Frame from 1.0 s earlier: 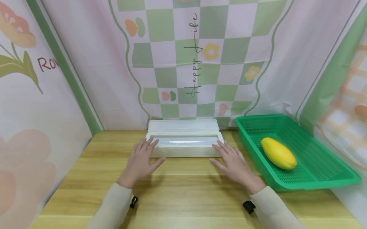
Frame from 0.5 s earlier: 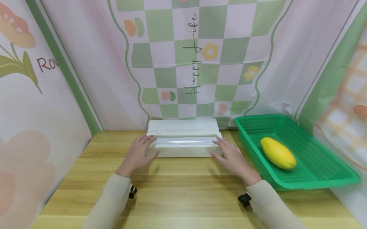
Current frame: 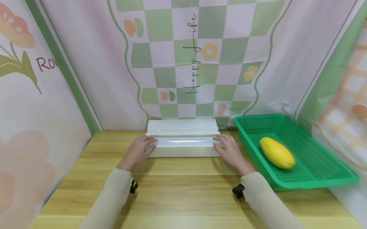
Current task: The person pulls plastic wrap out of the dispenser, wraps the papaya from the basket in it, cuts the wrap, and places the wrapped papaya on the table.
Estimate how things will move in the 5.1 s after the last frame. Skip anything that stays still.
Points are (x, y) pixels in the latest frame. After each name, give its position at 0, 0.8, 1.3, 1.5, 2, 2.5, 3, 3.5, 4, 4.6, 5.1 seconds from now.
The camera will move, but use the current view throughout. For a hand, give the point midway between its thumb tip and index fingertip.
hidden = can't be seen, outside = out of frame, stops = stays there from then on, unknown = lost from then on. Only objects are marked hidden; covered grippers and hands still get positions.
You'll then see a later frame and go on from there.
clear plastic wrap: (184, 142) (184, 142) (184, 141) (184, 142) (184, 141) (184, 140) (184, 138) (184, 136) (184, 135) (184, 132) (184, 130)
left hand: (164, 143) (164, 144) (165, 142) (164, 142) (165, 143) (164, 140) (164, 136) (163, 132) (163, 130) (162, 125) (161, 120)
right hand: (221, 141) (219, 141) (219, 140) (220, 141) (219, 140) (218, 138) (218, 132) (219, 131) (220, 128) (222, 123) (223, 119)

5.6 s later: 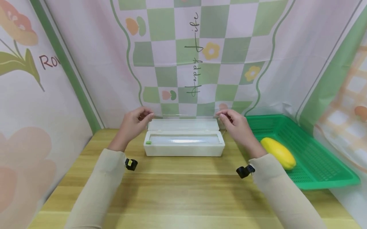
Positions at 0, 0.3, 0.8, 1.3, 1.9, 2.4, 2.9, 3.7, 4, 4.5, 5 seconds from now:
clear plastic wrap: (185, 128) (185, 126) (185, 122) (185, 119) (186, 115) (185, 114) (186, 115) (187, 126) (188, 133) (188, 145) (189, 159)
left hand: (161, 115) (160, 111) (159, 104) (157, 97) (156, 89) (155, 86) (153, 90) (154, 108) (157, 116) (159, 132) (164, 154)
right hand: (226, 115) (227, 111) (228, 104) (229, 96) (233, 88) (235, 85) (236, 89) (241, 111) (241, 120) (241, 135) (235, 155)

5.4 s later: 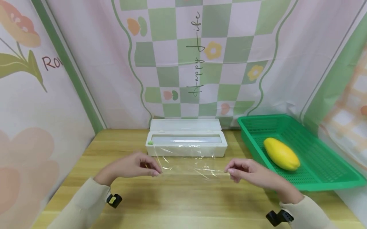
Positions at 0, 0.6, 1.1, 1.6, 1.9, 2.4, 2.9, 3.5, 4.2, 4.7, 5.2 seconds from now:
yellow papaya: (282, 154) (282, 154) (282, 154) (282, 154) (282, 154) (282, 154) (282, 154) (282, 154) (282, 154) (277, 148) (271, 141)
clear plastic wrap: (190, 165) (189, 174) (188, 180) (189, 183) (189, 184) (189, 184) (189, 185) stops
left hand: (166, 174) (163, 198) (162, 206) (159, 209) (168, 201) (166, 197) stops
right hand: (236, 173) (232, 196) (230, 206) (232, 212) (232, 213) (234, 215) (235, 201) (276, 144) (291, 144) unknown

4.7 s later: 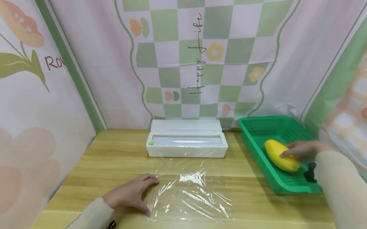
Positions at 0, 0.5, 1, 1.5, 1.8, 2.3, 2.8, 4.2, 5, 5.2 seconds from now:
yellow papaya: (276, 148) (269, 140) (262, 132) (229, 143) (210, 156) (190, 178) (186, 182) (186, 176) stops

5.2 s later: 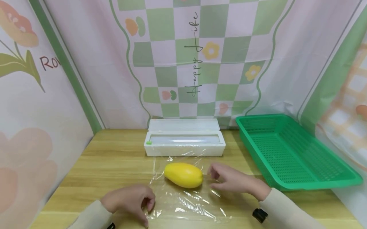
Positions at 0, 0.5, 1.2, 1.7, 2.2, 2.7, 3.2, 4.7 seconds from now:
clear plastic wrap: (187, 190) (186, 190) (185, 183) (186, 174) (186, 171) (187, 171) (187, 172) (185, 167)
left hand: (155, 218) (156, 217) (156, 202) (160, 178) (167, 164) (171, 162) (175, 164) (187, 172)
right hand: (216, 182) (227, 223) (228, 209) (227, 185) (225, 174) (223, 172) (219, 170) (201, 171)

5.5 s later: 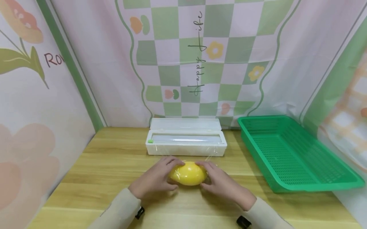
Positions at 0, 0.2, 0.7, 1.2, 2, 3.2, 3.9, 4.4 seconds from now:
yellow papaya: (188, 174) (188, 172) (187, 169) (187, 165) (187, 160) stops
clear plastic wrap: (188, 169) (188, 169) (187, 165) (187, 162) (187, 158) (185, 157) stops
left hand: (189, 175) (190, 174) (191, 168) (191, 164) (189, 158) (180, 154) (159, 137) (161, 138)
right hand: (206, 174) (204, 174) (202, 169) (203, 165) (202, 159) (201, 157) stops

